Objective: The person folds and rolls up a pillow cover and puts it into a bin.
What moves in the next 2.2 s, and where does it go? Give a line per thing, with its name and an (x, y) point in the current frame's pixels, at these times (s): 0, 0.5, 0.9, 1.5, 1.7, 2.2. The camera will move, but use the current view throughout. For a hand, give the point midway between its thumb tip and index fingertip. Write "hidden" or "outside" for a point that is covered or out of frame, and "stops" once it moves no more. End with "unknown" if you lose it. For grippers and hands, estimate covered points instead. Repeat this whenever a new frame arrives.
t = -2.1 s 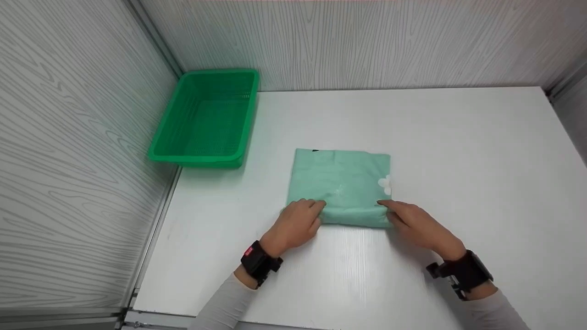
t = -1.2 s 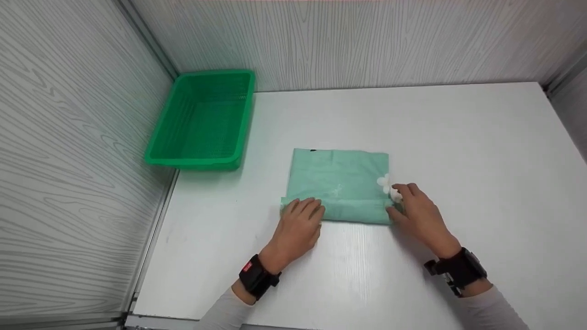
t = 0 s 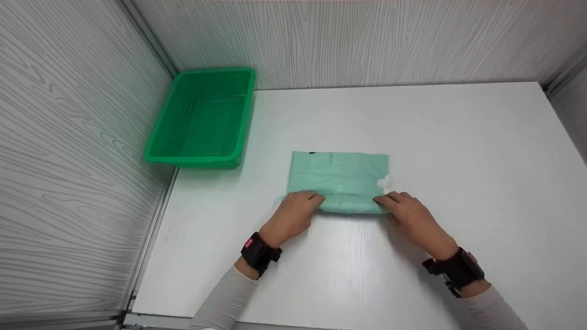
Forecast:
left hand: (313, 200) (312, 193) (318, 198) (320, 192) (319, 187) (318, 185)
right hand: (379, 203) (380, 197) (379, 189) (380, 182) (378, 184) (371, 190)

